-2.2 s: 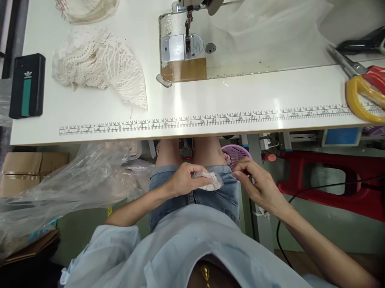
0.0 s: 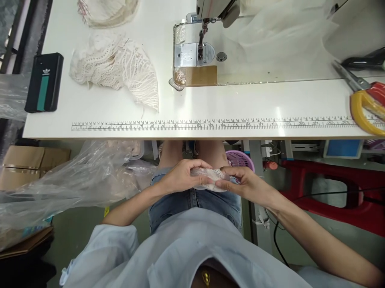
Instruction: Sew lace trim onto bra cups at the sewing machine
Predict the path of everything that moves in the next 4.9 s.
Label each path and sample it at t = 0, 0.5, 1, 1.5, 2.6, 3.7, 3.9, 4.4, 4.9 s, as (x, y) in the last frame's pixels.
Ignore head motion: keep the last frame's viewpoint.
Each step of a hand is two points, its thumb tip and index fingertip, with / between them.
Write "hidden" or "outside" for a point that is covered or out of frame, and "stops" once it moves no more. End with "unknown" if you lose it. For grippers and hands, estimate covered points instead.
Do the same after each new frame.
white lace and sheer mesh cup piece: (210, 178) (213, 176) (211, 174) (212, 174) (183, 96) (183, 73) (183, 70) (187, 63) (177, 46)
left hand: (215, 180)/(213, 172) (212, 173)/(210, 176) (211, 173)/(211, 173) (214, 167)/(212, 169) (199, 71)/(195, 76) (186, 56)/(191, 65) (187, 51)/(196, 56) (187, 47)/(197, 55) (186, 61)/(186, 76)
right hand: (215, 181)/(222, 187) (218, 185)/(221, 187) (216, 176)/(218, 181) (218, 173)/(217, 177) (219, 76)/(202, 79) (209, 79)/(197, 69) (208, 79)/(196, 66) (209, 79)/(198, 64) (210, 77)/(200, 70)

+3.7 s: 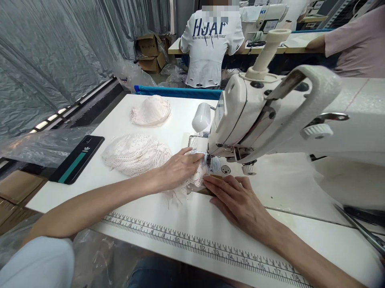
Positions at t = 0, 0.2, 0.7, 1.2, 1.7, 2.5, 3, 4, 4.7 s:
white lace and sheer mesh cup piece: (191, 179) (191, 176) (195, 173) (190, 158) (190, 158) (196, 172) (204, 218) hidden outside
white lace panel: (160, 155) (160, 155) (160, 155) (160, 155) (160, 155) (160, 155) (175, 159) (174, 276) (177, 274)
left hand: (195, 167)/(199, 171) (196, 163)/(204, 165) (197, 163)/(205, 167) (195, 172)/(193, 181) (197, 171)/(195, 180) (227, 214)/(213, 193) (171, 140)/(162, 139) outside outside
right hand: (213, 195)/(203, 183) (213, 194)/(203, 180) (213, 193)/(205, 178) (215, 194)/(206, 185) (216, 194)/(207, 183) (215, 178)/(212, 171) (213, 202)/(224, 197) unknown

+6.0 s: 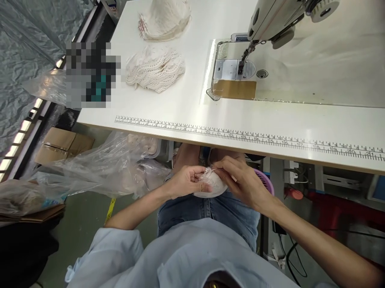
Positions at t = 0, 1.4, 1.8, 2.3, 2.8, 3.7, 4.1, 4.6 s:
white lace panel: (210, 180) (208, 186) (207, 188) (210, 189) (211, 192) (207, 187) (207, 188) (207, 190)
left hand: (218, 190)/(216, 179) (207, 190)/(207, 185) (209, 189)/(209, 189) (204, 189)/(210, 187) (207, 193)/(208, 190) (204, 190)/(208, 181) (200, 188)/(206, 184) (204, 193)/(207, 187)
right hand: (217, 170)/(212, 171) (216, 189)/(219, 192) (219, 196)/(216, 194) (218, 193)/(220, 196) (224, 191)/(219, 195) (214, 191)/(214, 192) (212, 191)/(214, 192) (210, 192)/(212, 195)

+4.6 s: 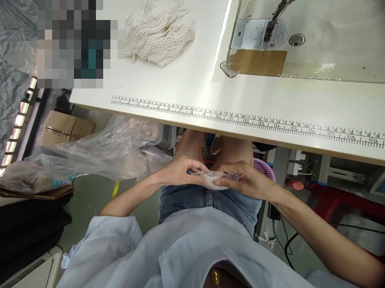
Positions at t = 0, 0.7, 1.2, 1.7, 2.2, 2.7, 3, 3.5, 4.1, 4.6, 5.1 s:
left hand: (208, 183)/(212, 177) (209, 182)/(208, 177) (204, 181)/(210, 170) (206, 179)/(207, 175) (208, 178)/(208, 176) (209, 175)/(209, 175) (207, 174)/(206, 175) (204, 172)/(203, 173) (209, 176)/(207, 173) (206, 175)/(200, 173) (204, 181)/(201, 177)
right hand: (215, 182)/(217, 185) (216, 185)/(217, 186) (217, 183)/(218, 185) (216, 182)/(218, 184) (221, 178)/(222, 182) (221, 182)/(220, 183) (218, 180)/(219, 182) (219, 181)/(218, 181) (226, 181)/(222, 182) (221, 182)/(217, 181) (228, 182)/(222, 186)

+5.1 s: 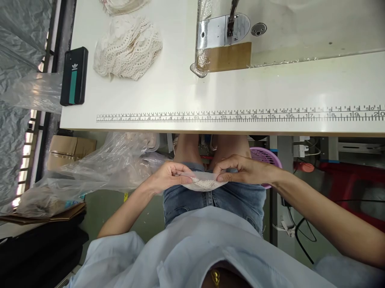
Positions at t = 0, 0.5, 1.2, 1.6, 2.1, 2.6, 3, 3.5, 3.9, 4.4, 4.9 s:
white lace and sheer mesh cup piece: (204, 182) (202, 181) (202, 182) (200, 181) (198, 182) (198, 182) (196, 183) (198, 185) (196, 184) (195, 184) (198, 182)
white lace panel: (204, 183) (202, 183) (202, 183) (200, 183) stops
left hand: (196, 182)/(194, 178) (194, 182)/(191, 178) (197, 180)/(197, 177) (195, 184)/(197, 178) (194, 189)/(197, 180) (193, 187)/(196, 181) (191, 187)/(196, 181) (191, 191)/(199, 178) (192, 191)/(198, 182) (193, 187)/(195, 183) (192, 186)/(194, 181)
right hand: (217, 180)/(215, 184) (218, 185)/(217, 186) (211, 188)/(209, 184) (208, 183)/(212, 186) (201, 185)/(205, 185) (203, 186)/(204, 186) (199, 186)/(203, 187) (201, 186)/(204, 188) (198, 187)/(203, 189) (200, 185)/(205, 186) (203, 183)/(206, 184)

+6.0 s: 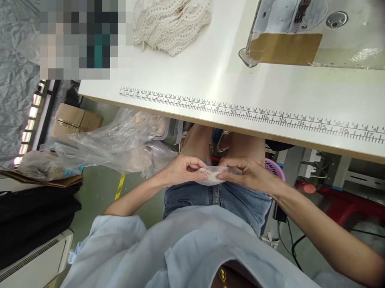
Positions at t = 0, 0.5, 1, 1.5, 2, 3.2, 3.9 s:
white lace and sheer mesh cup piece: (211, 175) (216, 174) (214, 173) (214, 173) (213, 174) (210, 170) (215, 163)
white lace panel: (211, 175) (216, 174) (214, 172) (214, 172) (213, 173) (210, 169) (215, 163)
left hand: (210, 177)/(209, 174) (210, 175)/(210, 170) (210, 176)/(212, 168) (208, 174)/(210, 167) (211, 176)/(210, 167) (203, 171)/(210, 173) (203, 172)/(205, 181)
right hand: (217, 176)/(218, 179) (223, 178)/(223, 180) (219, 174)/(220, 175) (220, 173)/(219, 171) (219, 177)/(214, 164) (219, 174)/(216, 177) (225, 172)/(222, 178)

